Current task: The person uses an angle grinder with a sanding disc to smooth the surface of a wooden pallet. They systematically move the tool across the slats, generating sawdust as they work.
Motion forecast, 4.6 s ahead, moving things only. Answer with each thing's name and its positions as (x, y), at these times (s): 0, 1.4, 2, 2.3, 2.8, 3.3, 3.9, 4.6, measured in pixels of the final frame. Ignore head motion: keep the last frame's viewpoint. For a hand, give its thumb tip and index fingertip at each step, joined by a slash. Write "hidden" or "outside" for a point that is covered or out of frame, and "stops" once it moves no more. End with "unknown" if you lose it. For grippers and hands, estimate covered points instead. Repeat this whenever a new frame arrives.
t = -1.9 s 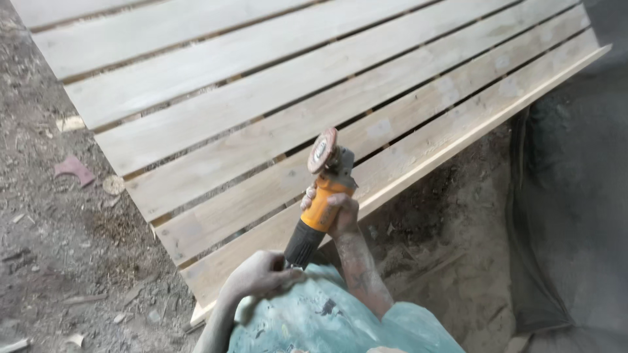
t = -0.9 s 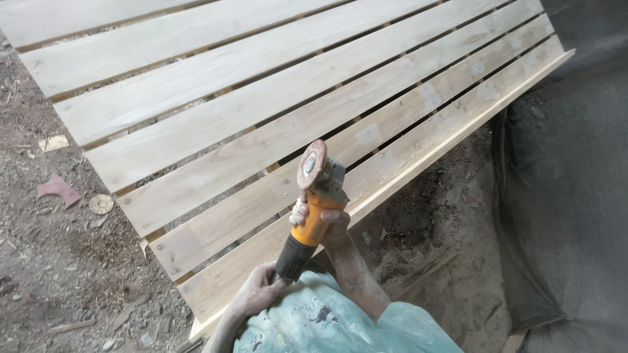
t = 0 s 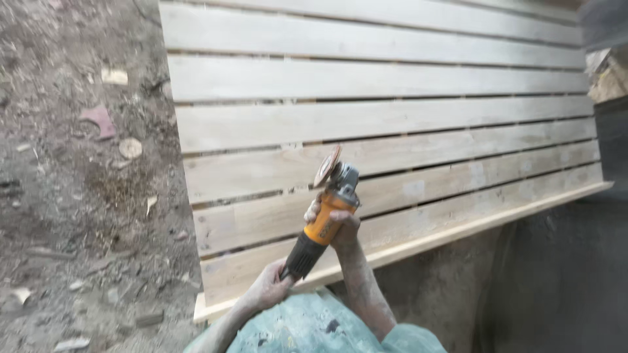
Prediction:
orange and black angle grinder: (327, 218) (307, 210) (293, 224) (309, 224) (325, 238) (357, 242) (369, 215) (338, 204)
left hand: (298, 272)/(300, 270) (300, 271)/(301, 268) outside outside (303, 298)/(297, 275) (328, 303)/(328, 287) (343, 270)/(345, 257) (319, 267)/(320, 253)
right hand: (333, 214)/(318, 194) (301, 195)/(285, 179) (294, 214)/(279, 195) (314, 214)/(298, 194) (340, 226)/(319, 209) (373, 236)/(356, 220) (383, 203)/(365, 195) (341, 193)/(329, 185)

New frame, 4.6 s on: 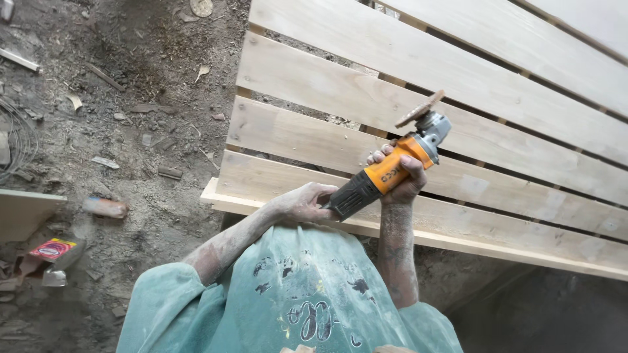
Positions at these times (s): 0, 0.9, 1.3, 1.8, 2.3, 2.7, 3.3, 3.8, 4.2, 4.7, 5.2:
orange and black angle grinder: (392, 169) (313, 108) (314, 121) (295, 106) (307, 102) (299, 98) (331, 104) (317, 106) (404, 135) (379, 142) (304, 120)
left hand: (339, 219)/(347, 206) (299, 116)/(296, 114) (312, 119)/(300, 136) (288, 101)/(285, 122) (299, 100)/(295, 117) (289, 94)/(289, 111) (325, 101)/(318, 121) (308, 102)/(307, 117) (407, 126)/(386, 142) (379, 134)/(362, 154) (299, 116)/(294, 135)
right hand: (403, 158)/(393, 142) (295, 112)/(302, 105) (301, 120)/(305, 117) (284, 108)/(293, 106) (290, 99)/(298, 101) (279, 94)/(287, 94) (321, 105)/(324, 102) (309, 109)/(319, 109) (402, 134)/(400, 132) (374, 139)/(373, 134) (292, 120)/(296, 117)

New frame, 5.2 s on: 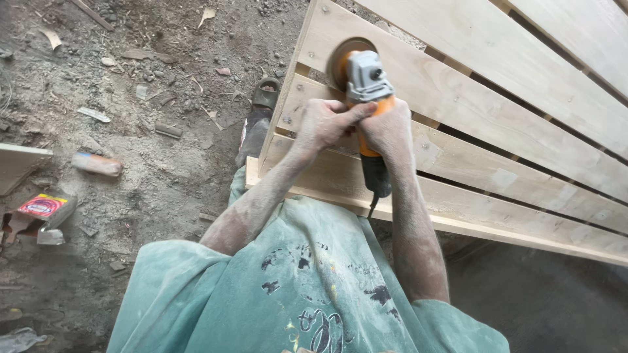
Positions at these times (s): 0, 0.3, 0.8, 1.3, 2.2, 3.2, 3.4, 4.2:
orange and black angle grinder: (372, 112) (343, 97) (412, 143) (473, 169) (427, 137) (520, 179) (495, 170) (499, 173)
left hand: (371, 109)/(355, 126) (338, 99)/(332, 113) (412, 141)/(397, 150) (485, 169)/(449, 174) (425, 135)/(409, 142) (537, 177)/(502, 179) (504, 166)/(475, 169) (505, 173)/(481, 175)
right hand: (358, 111)/(360, 106) (332, 102)/(341, 97) (398, 145)/(405, 138) (467, 164)/(466, 161) (419, 139)/(426, 139) (516, 175)/(514, 174) (491, 165)/(490, 165) (491, 173)/(492, 173)

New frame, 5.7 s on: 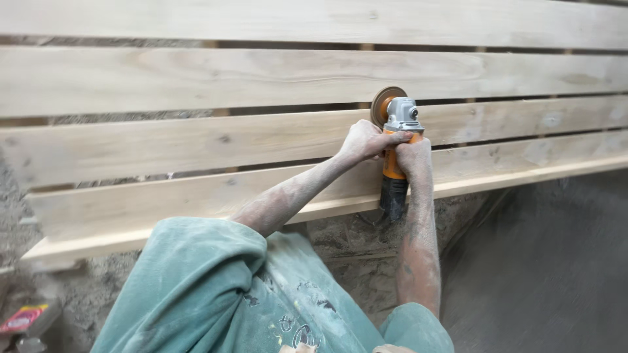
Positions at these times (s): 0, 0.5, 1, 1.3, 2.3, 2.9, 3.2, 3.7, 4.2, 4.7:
orange and black angle grinder: (400, 144) (248, 168) (92, 167) (67, 177) (76, 187) (81, 196) (66, 195) (71, 203) (86, 200) (197, 199)
left hand: (407, 138)/(385, 149) (235, 167)/(237, 182) (73, 173)/(101, 188) (51, 186)/(80, 198) (52, 195)/(83, 206) (69, 204)/(96, 215) (57, 210)/(85, 221) (58, 214)/(86, 219) (70, 213)/(95, 217) (188, 209)/(198, 217)
right hand: (398, 144)/(396, 138) (241, 167)/(250, 161) (73, 176)/(87, 166) (43, 183)/(59, 169) (69, 196)/(80, 180) (51, 205)/(68, 189) (42, 208)/(56, 189) (48, 212)/(65, 194) (63, 210)/(81, 192) (180, 209)/(194, 194)

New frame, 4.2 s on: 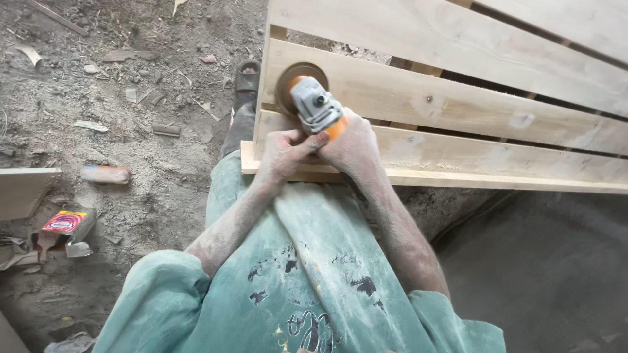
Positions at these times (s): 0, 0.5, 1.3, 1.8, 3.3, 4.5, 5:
orange and black angle grinder: (331, 129) (405, 149) (429, 141) (346, 109) (436, 141) (506, 168) (542, 170)
left hand: (322, 138)/(319, 145) (403, 157)/(390, 164) (433, 143)/(410, 154) (337, 110)/(334, 118) (437, 139)/(423, 142) (507, 173)/(488, 176) (555, 167)/(524, 168)
right hand: (314, 135)/(326, 121) (390, 155)/(399, 144) (417, 142)/(419, 138) (334, 112)/(350, 108) (427, 144)/(432, 138) (494, 175)/(502, 162) (538, 170)/(537, 164)

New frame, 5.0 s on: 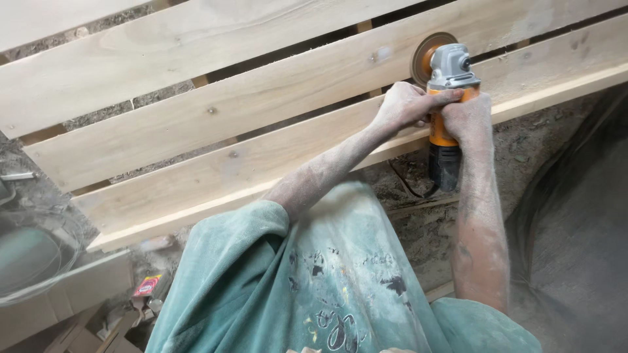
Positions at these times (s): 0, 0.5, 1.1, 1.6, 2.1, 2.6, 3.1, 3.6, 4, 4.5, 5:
orange and black angle grinder: (451, 104) (299, 132) (396, 120) (543, 86) (525, 76) (350, 109) (405, 96) (543, 44) (452, 55) (378, 65) (556, 25)
left hand: (454, 95)/(430, 110) (285, 134)/(290, 139) (385, 126)/(381, 136) (544, 85)/(517, 100) (531, 64)/(498, 81) (339, 115)/(341, 121) (397, 101)/(391, 113) (559, 33)/(516, 57) (449, 50)/(427, 73) (369, 70)/(366, 84) (564, 14)/(525, 43)
right hand: (445, 106)/(448, 96) (283, 143)/(300, 129) (379, 131)/(390, 116) (524, 95)/(532, 84) (516, 79)/(517, 73) (339, 123)/(352, 111) (385, 112)/(398, 96) (537, 47)/(533, 41) (441, 65)/(446, 60) (365, 80)/(379, 70) (539, 37)/(545, 29)

